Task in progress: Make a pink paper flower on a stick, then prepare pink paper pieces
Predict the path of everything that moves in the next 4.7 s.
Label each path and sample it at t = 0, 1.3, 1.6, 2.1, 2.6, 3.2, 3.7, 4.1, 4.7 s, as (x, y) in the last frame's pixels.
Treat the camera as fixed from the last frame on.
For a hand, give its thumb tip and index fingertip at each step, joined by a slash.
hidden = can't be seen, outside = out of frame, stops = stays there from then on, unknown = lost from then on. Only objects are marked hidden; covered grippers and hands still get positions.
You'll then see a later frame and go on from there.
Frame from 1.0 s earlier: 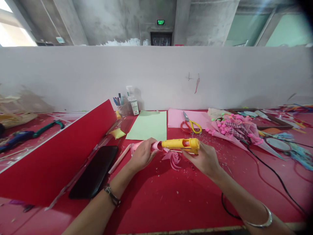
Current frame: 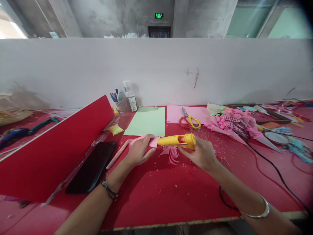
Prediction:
yellow hot glue gun: (181, 141) (180, 137) (182, 137) (185, 135) (185, 137) (194, 125) (193, 126) (193, 129) (193, 129)
pink paper cone: (153, 142) (150, 147) (150, 146) (150, 146) (150, 145) (149, 139) (149, 139) (149, 136) (152, 137)
curled pink paper petals: (172, 155) (172, 155) (172, 155) (172, 155) (172, 155) (172, 155) (172, 155) (172, 155) (170, 148)
left hand: (155, 147)/(156, 139) (151, 149)/(152, 146) (149, 148)/(153, 147) (149, 147)/(152, 148) (150, 145)/(149, 151) (145, 139)/(145, 146) (146, 139)/(146, 146) (146, 137)/(146, 144) (149, 139)/(147, 146)
right hand: (180, 146)/(184, 140) (184, 149)/(184, 147) (187, 147)/(186, 145) (190, 143)/(189, 140) (191, 143)/(188, 135) (196, 133)/(198, 130) (192, 134)/(200, 126) (174, 149)/(174, 133) (171, 153)/(166, 140)

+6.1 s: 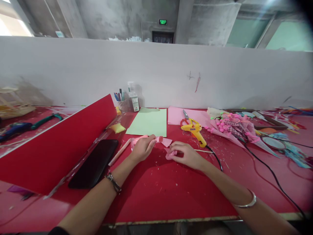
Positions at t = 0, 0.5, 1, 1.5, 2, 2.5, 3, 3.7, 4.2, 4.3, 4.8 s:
pink paper cone: (157, 140) (158, 140) (159, 141) (166, 146) (165, 146) (166, 146) (165, 148) (165, 150) stops
curled pink paper petals: (171, 154) (170, 155) (172, 145) (178, 141) (174, 144) (174, 145) (174, 146) (173, 149) (173, 149) (173, 150) (176, 149)
left hand: (155, 139)/(153, 147) (155, 140)/(153, 147) (157, 141)/(155, 148) (166, 146)/(163, 153) (165, 146)/(164, 153) (165, 146)/(162, 153) (168, 151)/(164, 153) (167, 152)/(162, 153) (168, 154)/(162, 154) stops
right hand: (170, 158)/(168, 156) (170, 159)/(169, 160) (176, 145)/(174, 143) (182, 141)/(181, 138) (179, 144)/(177, 142) (178, 145)/(175, 144) (178, 147)/(175, 140) (176, 150)/(173, 149) (176, 152)/(172, 151) (175, 152)/(172, 151) (175, 152)/(174, 148)

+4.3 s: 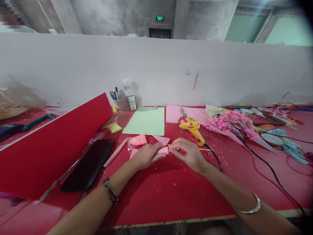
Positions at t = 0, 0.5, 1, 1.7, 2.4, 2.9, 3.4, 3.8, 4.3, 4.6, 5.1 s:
left hand: (166, 155)/(160, 153) (167, 154)/(161, 153) (166, 155)/(160, 153) (168, 162)/(163, 154) (168, 166)/(165, 156) (168, 158)/(162, 154) (165, 157)/(166, 154) (163, 153)/(160, 152) (163, 159)/(161, 157) (160, 156)/(155, 162) (162, 155)/(155, 157)
right hand: (172, 151)/(169, 151) (171, 151)/(171, 147) (173, 153)/(170, 148) (172, 156)/(170, 152) (172, 157)/(166, 154) (171, 154)/(170, 140) (173, 151)/(169, 146) (174, 152)/(171, 149) (175, 147)/(172, 147) stops

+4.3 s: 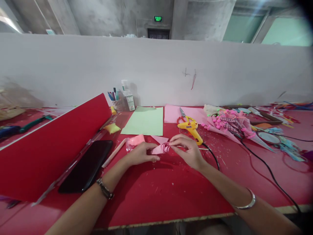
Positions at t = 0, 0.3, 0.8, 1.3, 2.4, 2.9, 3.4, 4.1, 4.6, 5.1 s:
pink paper cone: (158, 150) (159, 150) (159, 149) (156, 148) (158, 149) (163, 155) (167, 151) (167, 142) (165, 142) (174, 160)
curled pink paper petals: (166, 148) (166, 146) (166, 146) (164, 149) (165, 149) (166, 157) (170, 149) (169, 132) (166, 131) (168, 152)
left hand: (161, 159)/(160, 157) (159, 156)/(153, 162) (161, 155)/(154, 157) (159, 153)/(155, 150) (160, 155)/(157, 153) (167, 160)/(170, 149) (165, 156)/(166, 152) (170, 153)/(168, 162) (168, 152)/(167, 163) (135, 154)/(135, 151)
right hand: (173, 147)/(170, 147) (173, 145)/(171, 145) (172, 146)/(170, 146) (171, 149)/(169, 147) (173, 146)/(171, 145) (166, 166)/(162, 146) (169, 158)/(164, 148) (167, 147)/(164, 149) (165, 148)/(161, 149) (177, 167)/(183, 168)

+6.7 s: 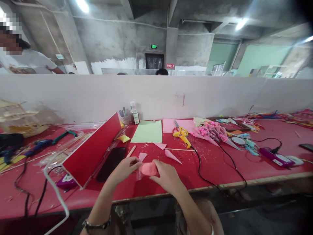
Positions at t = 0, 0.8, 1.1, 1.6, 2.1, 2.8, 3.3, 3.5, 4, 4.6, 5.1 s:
packet of pink clay: (149, 169) (152, 164) (149, 167) (151, 169) (152, 171) (152, 175) (151, 176) (147, 172) (139, 168) (130, 165) (130, 165)
small piece of pink clay: hidden hidden hidden hidden hidden hidden hidden (156, 170) (163, 164) hidden hidden
left hand: (142, 162)/(141, 167) (148, 161)/(145, 169) (153, 167)/(149, 174) (149, 165)/(146, 173) (158, 180)/(156, 160) (154, 178)/(156, 165) (152, 179)/(154, 170) (148, 176)/(149, 165) (151, 165)/(142, 149) (135, 170)/(149, 157) (131, 170)/(148, 157)
right hand: (151, 177)/(153, 164) (152, 170)/(154, 157) (152, 167)/(153, 170) (155, 166)/(155, 172) (158, 166)/(157, 170) (154, 176)/(150, 168) (151, 176)/(149, 180) (161, 166)/(159, 172) (161, 165)/(160, 159) (141, 199)/(143, 170) (138, 202)/(140, 173)

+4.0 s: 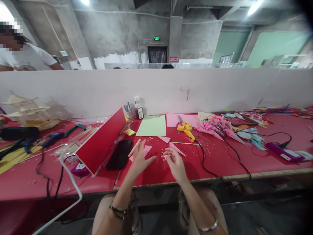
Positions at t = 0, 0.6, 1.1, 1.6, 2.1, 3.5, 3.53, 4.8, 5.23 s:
pink paper cone: (176, 148) (176, 148) (176, 148) (176, 148) (176, 148) (176, 148) (176, 148) (154, 131) (160, 135)
curled pink paper petals: (171, 144) (171, 144) (171, 144) (171, 144) (171, 144) (171, 144) (171, 144) (155, 130) (162, 135)
packet of pink clay: (144, 160) (136, 156) stops
small piece of pink clay: (168, 156) hidden hidden hidden hidden (176, 147) (176, 146) (167, 129) (168, 130)
left hand: (156, 157)/(147, 141) (141, 160)/(154, 149) (138, 160)/(153, 149) (142, 160)/(149, 149) (146, 163)/(151, 153) (140, 161)/(148, 152) (140, 161)/(148, 152) (159, 131)/(158, 133) (165, 138)/(165, 137)
right hand: (166, 156)/(165, 151) (148, 185)/(149, 161) (145, 188)/(146, 163) (139, 193)/(140, 165) (139, 192)/(139, 163) (175, 148)/(173, 147) (175, 148)/(173, 147) (167, 131)/(164, 128) (168, 130)/(166, 130)

